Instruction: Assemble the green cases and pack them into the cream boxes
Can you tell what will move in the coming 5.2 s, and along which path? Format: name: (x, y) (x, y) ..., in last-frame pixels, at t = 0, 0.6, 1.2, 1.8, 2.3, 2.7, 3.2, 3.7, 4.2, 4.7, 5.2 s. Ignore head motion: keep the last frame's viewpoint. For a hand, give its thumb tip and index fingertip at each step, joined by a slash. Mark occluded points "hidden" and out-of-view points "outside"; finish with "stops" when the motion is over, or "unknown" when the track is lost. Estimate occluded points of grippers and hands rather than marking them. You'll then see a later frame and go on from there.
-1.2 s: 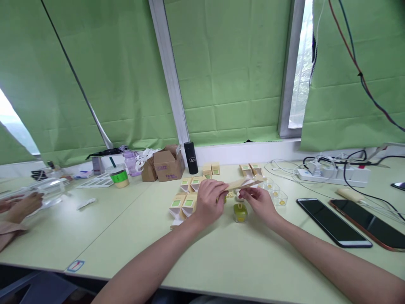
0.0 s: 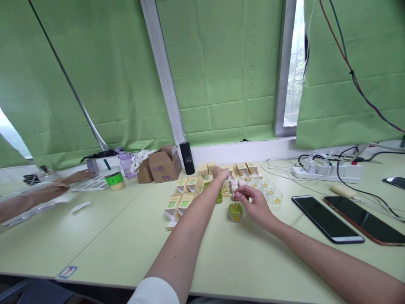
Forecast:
green hinged case: (235, 211) (235, 211) (235, 211) (235, 211) (232, 211) (226, 198) (224, 196) (226, 192) (225, 190) (225, 190) (221, 195)
clear plastic cover with yellow emblem: (235, 219) (235, 219) (235, 219) (235, 219) (235, 218) (231, 203) (229, 198) (232, 193) (231, 191) (229, 192) (229, 197)
right hand: (235, 192)/(235, 196) (235, 194)/(234, 197) (236, 196)/(234, 198) (240, 195)/(237, 196) (236, 200)/(233, 200) (233, 192)/(232, 196) (229, 196)/(229, 194) (235, 192)/(234, 188) (235, 189)/(235, 186) (233, 191)/(234, 185) (227, 200)/(232, 186)

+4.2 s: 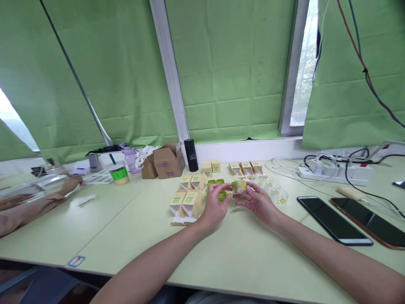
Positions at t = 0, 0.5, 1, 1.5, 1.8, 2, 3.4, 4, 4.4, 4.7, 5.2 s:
green hinged case: (237, 186) (236, 186) (233, 191) (234, 194) (232, 194) (231, 193) (217, 183) (218, 183) (218, 184) (221, 186) (226, 191)
clear plastic cover with yellow emblem: (240, 187) (239, 188) (238, 194) (240, 195) (239, 195) (238, 194) (288, 204) (290, 209) stops
white rounded earbud case insert: hidden hidden hidden hidden hidden hidden (223, 184) (223, 183) (223, 184) (226, 187) (232, 191)
left hand: (229, 195)/(231, 186) (227, 191)/(229, 185) (228, 188)/(228, 185) (228, 191)/(228, 195) (227, 191)/(228, 194) (227, 189)/(228, 193) (216, 181)/(214, 183) (217, 182)/(214, 183) (217, 185)/(216, 184) (221, 190)/(221, 187) (225, 189)/(223, 190)
right hand: (245, 186)/(244, 183) (243, 187)/(244, 182) (237, 196)/(242, 183) (234, 202)/(236, 187) (234, 201)/(235, 187) (234, 200)/(236, 186) (293, 202)/(294, 206) (298, 207)/(294, 211) (287, 191)/(282, 186) (245, 194)/(232, 185) (235, 195)/(230, 186)

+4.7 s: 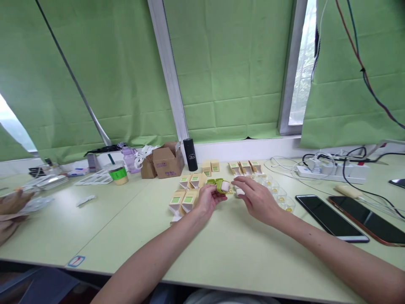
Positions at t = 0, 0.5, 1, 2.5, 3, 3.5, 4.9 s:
green hinged case: (220, 186) (225, 191) (234, 187) (234, 190) (229, 190) (228, 192) (228, 193)
white rounded earbud case insert: (225, 187) (231, 191) (240, 187) (240, 190) (236, 192) stops
left hand: (220, 189)/(220, 187) (224, 188)/(222, 190) (224, 184)/(220, 188) (227, 186)/(222, 189) (233, 193)/(231, 186) (234, 192)/(233, 187) (231, 202)/(234, 185)
right hand: (243, 194)/(231, 185) (234, 194)/(229, 186) (239, 186)/(237, 187) (236, 193)/(242, 187) (234, 197)/(238, 187) (235, 197)/(232, 187) (241, 199)/(229, 190)

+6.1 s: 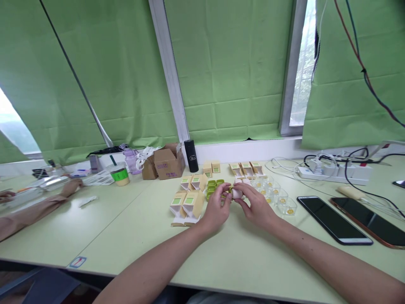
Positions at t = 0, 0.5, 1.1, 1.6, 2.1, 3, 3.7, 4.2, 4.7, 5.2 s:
green hinged case: (229, 192) (228, 192) (228, 191) (228, 191) (228, 193) (225, 187) stops
white rounded earbud case insert: (237, 193) (236, 194) (234, 193) (235, 193) (238, 192) (246, 182) (246, 181) (247, 182) (249, 190) (251, 199)
left hand: (232, 193)/(232, 186) (233, 194)/(234, 188) (230, 195)/(234, 188) (231, 194)/(233, 188) (237, 198)/(234, 187) (227, 192)/(224, 180) (224, 189)/(220, 178) stops
right hand: (239, 198)/(233, 188) (237, 199)/(231, 189) (238, 197)/(230, 190) (237, 196)/(232, 190) (238, 194)/(235, 190) (250, 179)/(245, 181) (247, 181)/(246, 177) (244, 185)/(245, 176) (257, 195)/(247, 188) (259, 202)/(251, 200)

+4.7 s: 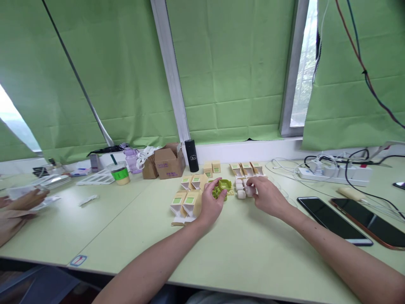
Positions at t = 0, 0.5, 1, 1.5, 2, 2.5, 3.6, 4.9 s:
green hinged case: (223, 186) (224, 185) (223, 186) (225, 187) (230, 189) (237, 193) (241, 191) (239, 196)
white rounded earbud case insert: (251, 190) (252, 199) (251, 199) (251, 198) (250, 196) (250, 196) (250, 196) hidden
left hand: (225, 189)/(221, 178) (225, 190)/(222, 179) (225, 190)/(222, 179) (227, 191)/(223, 180) (235, 194)/(228, 183) (245, 200)/(232, 190) (236, 193)/(230, 191) (233, 196)/(234, 198)
right hand: (258, 195)/(248, 188) (260, 202)/(252, 200) (262, 202)/(253, 200) (253, 195)/(245, 192) (241, 197)/(237, 183) (240, 198)/(238, 185) (240, 198)/(241, 185) (237, 202)/(236, 191)

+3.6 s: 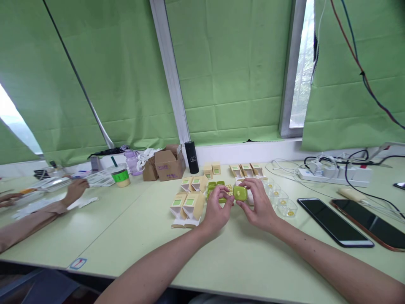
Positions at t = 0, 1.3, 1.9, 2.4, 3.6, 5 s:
left hand: (235, 195)/(229, 193) (232, 198)/(233, 200) (233, 198)/(230, 190) (238, 201)/(236, 188) (239, 205)/(240, 191) (235, 201)/(238, 189)
right hand: (239, 200)/(240, 187) (236, 204)/(235, 193) (239, 196)/(234, 185) (240, 199)/(236, 189) (243, 197)/(237, 200) (241, 197)/(237, 200)

